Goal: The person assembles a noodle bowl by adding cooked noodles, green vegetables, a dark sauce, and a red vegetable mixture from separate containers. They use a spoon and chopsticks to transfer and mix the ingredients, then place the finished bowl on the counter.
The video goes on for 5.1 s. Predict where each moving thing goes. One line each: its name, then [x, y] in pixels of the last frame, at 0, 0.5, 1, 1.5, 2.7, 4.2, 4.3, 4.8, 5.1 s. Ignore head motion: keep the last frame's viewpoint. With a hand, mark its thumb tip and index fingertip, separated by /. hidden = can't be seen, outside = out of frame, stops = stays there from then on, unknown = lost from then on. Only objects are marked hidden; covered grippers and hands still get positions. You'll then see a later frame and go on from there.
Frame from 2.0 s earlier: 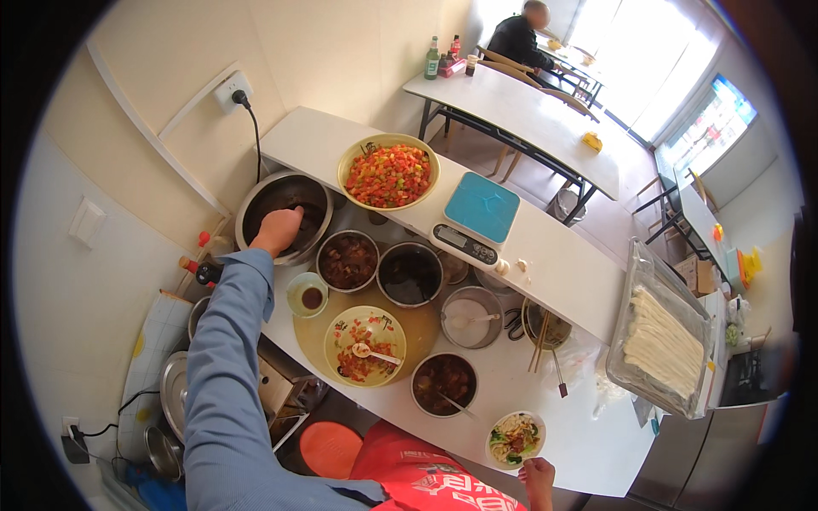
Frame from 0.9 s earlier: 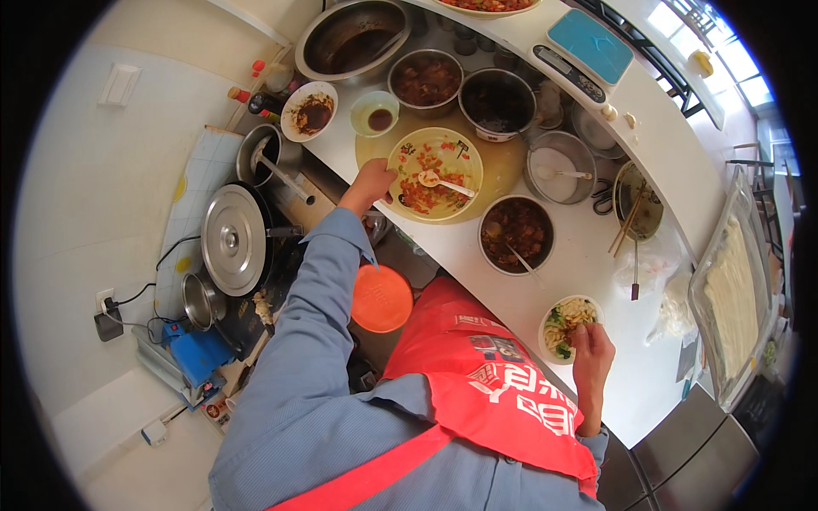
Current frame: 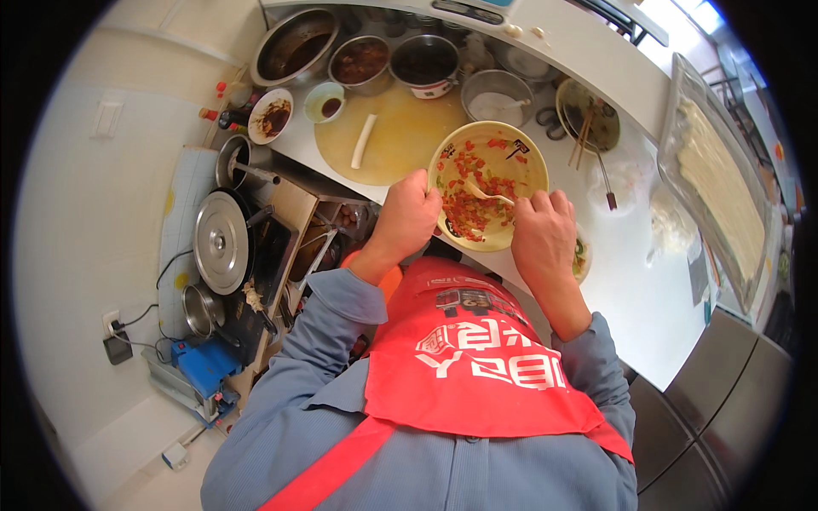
nearly empty yellow patterned bowl: [488, 185] [533, 226] [526, 222] [535, 219] [512, 195] [409, 162] [417, 170] [518, 213] [439, 158]
white serving spoon: [486, 193] [499, 244] [524, 236] [512, 214] [553, 247] [563, 265] [566, 261] [563, 257] [568, 272]
left hand: [437, 187]/[433, 196] [490, 224]/[483, 225] [487, 220]/[478, 220] [499, 217]/[490, 215] [468, 194]/[460, 197] [368, 190]/[377, 182] [375, 197]/[384, 187] [470, 211]/[479, 206] [392, 183]/[402, 176]
right hand: [523, 215]/[524, 211] [525, 276]/[525, 285] [545, 274]/[545, 280] [537, 252]/[538, 258] [562, 280]/[554, 287] [570, 290]/[567, 301] [573, 286]/[571, 297] [574, 282]/[566, 294] [575, 292]/[570, 307]

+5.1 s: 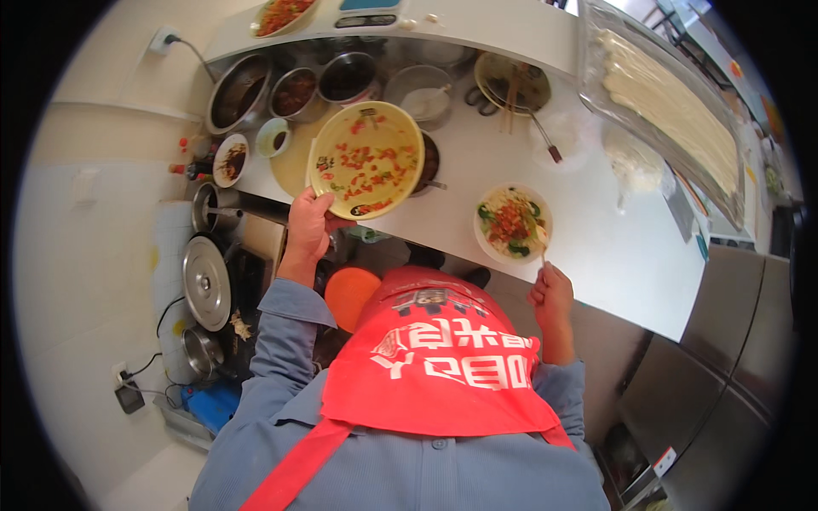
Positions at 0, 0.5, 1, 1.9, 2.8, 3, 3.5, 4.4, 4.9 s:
nearly empty yellow patterned bowl: [367, 160] [331, 163] [333, 153] stops
yellow bowl full of diced red vegetables: [285, 13] [285, 13] [285, 13] [277, 35] [452, 236] [458, 245] [464, 251] [468, 233] [470, 235]
white serving spoon: [542, 245] [552, 234] [549, 244] [544, 230] [493, 241] [478, 244] [486, 238] [495, 242] [482, 239]
left hand: [332, 194]/[341, 185] [324, 195]/[328, 188] [292, 140]/[293, 142] [260, 74]/[275, 52] [430, 278]/[435, 228] [435, 284]/[439, 229] [435, 287]/[442, 238] [440, 271]/[449, 224] [442, 273]/[449, 222]
right hand: [547, 261]/[545, 278] [554, 250]/[544, 268] [552, 259]/[542, 272] [556, 252]/[548, 259] [478, 241]/[484, 250] [487, 244]/[489, 259] [501, 265]/[512, 274] [508, 266]/[518, 273] [496, 240]/[495, 252]

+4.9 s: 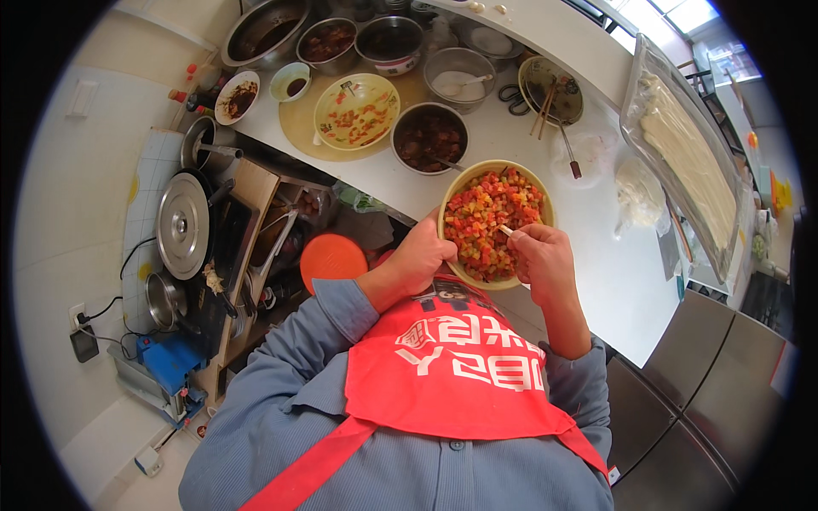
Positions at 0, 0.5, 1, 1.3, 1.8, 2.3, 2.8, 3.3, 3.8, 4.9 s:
yellow bowl full of diced red vegetables: [496, 224] [497, 227] [495, 222] [496, 222] [494, 217] [437, 186] [439, 188] [492, 207] [487, 202] [461, 182]
white serving spoon: [504, 230] [503, 227] [517, 230] [507, 235] [515, 233] [555, 222] [554, 222] [502, 220] [529, 217] [538, 204]
left hand: [458, 255]/[471, 206] [457, 260]/[474, 210] [456, 255]/[469, 207] [455, 254]/[470, 206] [453, 249]/[467, 201] [395, 226]/[405, 185] [399, 228]/[408, 184] [451, 236]/[465, 191] [445, 231]/[459, 189] [420, 216]/[430, 173]
right hand: [516, 233]/[513, 245] [517, 233]/[514, 246] [525, 259]/[534, 270] [521, 251]/[521, 260] [535, 255]/[528, 265] [565, 248]/[560, 255] [562, 243]/[560, 249] [518, 235]/[519, 244] [553, 242]/[544, 252] [554, 237]/[549, 244]

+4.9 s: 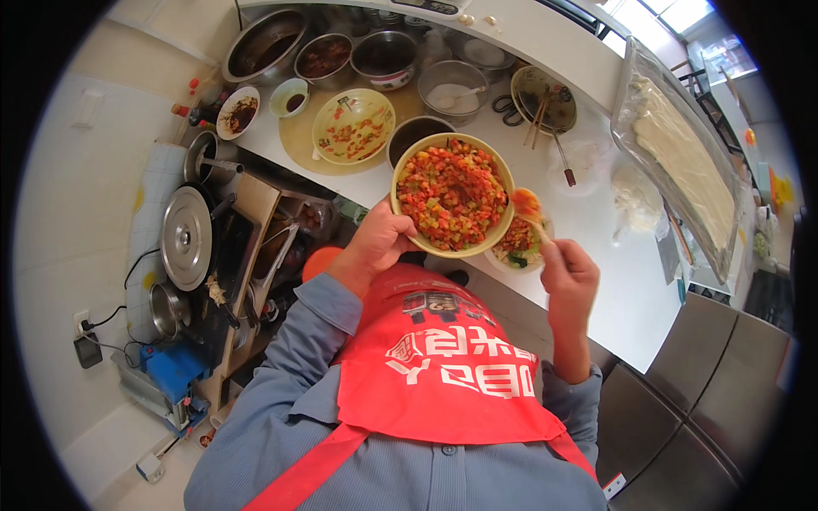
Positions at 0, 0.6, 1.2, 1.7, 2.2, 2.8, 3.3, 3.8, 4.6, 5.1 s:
yellow bowl full of diced red vegetables: [452, 194] [479, 195] [425, 164] [377, 132] [397, 114] outside outside outside stops
white serving spoon: [532, 213] [508, 202] [552, 205] [547, 242] [440, 137] outside stops
left hand: [414, 228]/[424, 186] [443, 229]/[457, 188] [389, 205]/[398, 167] [343, 182]/[349, 148] [370, 160]/[380, 128] [307, 31]/[319, 16] outside [307, 81]/[319, 58] [505, 315]/[491, 300] [327, 302]/[332, 303]
right hand: [547, 245]/[542, 253] [525, 230]/[527, 233] [557, 240]/[554, 246] [551, 259]/[551, 265] [447, 147]/[449, 133] [506, 226]/[509, 220] [519, 253]/[522, 247] [522, 266]/[527, 274] [405, 243]/[411, 255] [391, 296]/[396, 302]

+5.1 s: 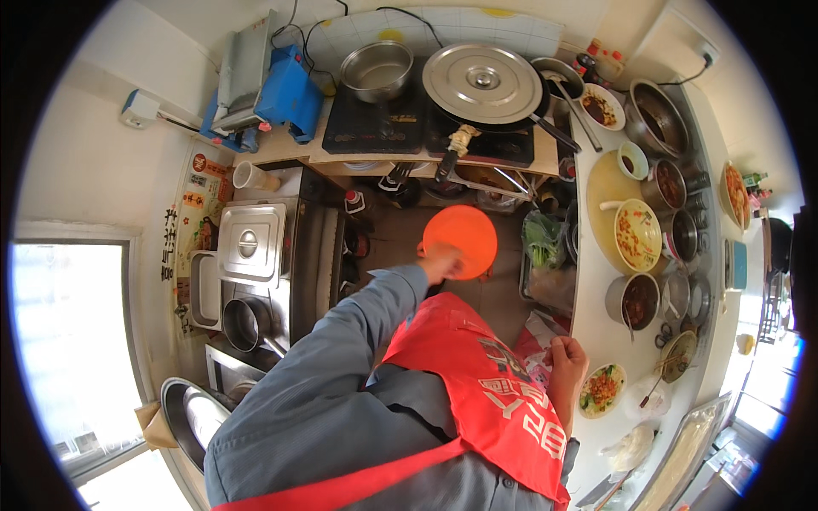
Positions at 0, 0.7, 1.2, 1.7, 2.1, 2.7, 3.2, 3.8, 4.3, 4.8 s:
pair of dark chopsticks: hidden hidden hidden hidden hidden hidden hidden hidden [588, 439] [592, 411]
left hand: [464, 253]/[464, 258] [401, 190]/[407, 188] [408, 186]/[412, 184] [409, 185]/[406, 181] [401, 181]/[402, 179] [405, 183]/[402, 186] [386, 210]/[393, 216] [528, 335]/[524, 330] [609, 371]/[613, 353] [624, 369]/[613, 349]
right hand: [557, 338]/[550, 344] [521, 312]/[519, 317] [522, 316]/[519, 322] [519, 328]/[517, 332] [516, 327]/[514, 331] [504, 323]/[505, 325] [501, 319]/[503, 320] [514, 332]/[524, 329] [585, 453]/[585, 446] [595, 421]/[594, 412]

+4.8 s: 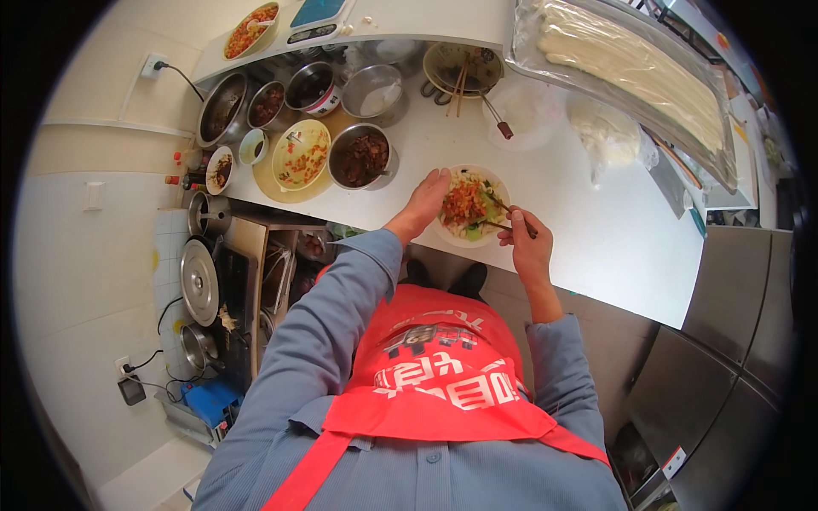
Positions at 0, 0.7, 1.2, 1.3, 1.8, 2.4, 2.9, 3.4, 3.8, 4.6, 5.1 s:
pair of dark chopsticks: [502, 216] [500, 207] [504, 215] [520, 224] [516, 216] [498, 203] [482, 216] [521, 230] [519, 222] [516, 214] [521, 223]
left hand: [446, 170]/[439, 171] [442, 176]/[441, 178] [436, 176]/[446, 176] [438, 174]/[448, 174] [442, 182]/[450, 181] [437, 183]/[451, 184] [430, 178]/[450, 184] [435, 179]/[461, 186] [442, 184]/[466, 191] [441, 175]/[465, 185] [444, 175]/[469, 185]
right hand: [517, 214]/[509, 211] [502, 199]/[499, 203] [525, 216]/[519, 214] [539, 225]/[532, 220] [529, 210]/[521, 210] [504, 195]/[499, 199] [492, 214]/[489, 213] [534, 229]/[528, 224] [533, 216]/[525, 216] stops

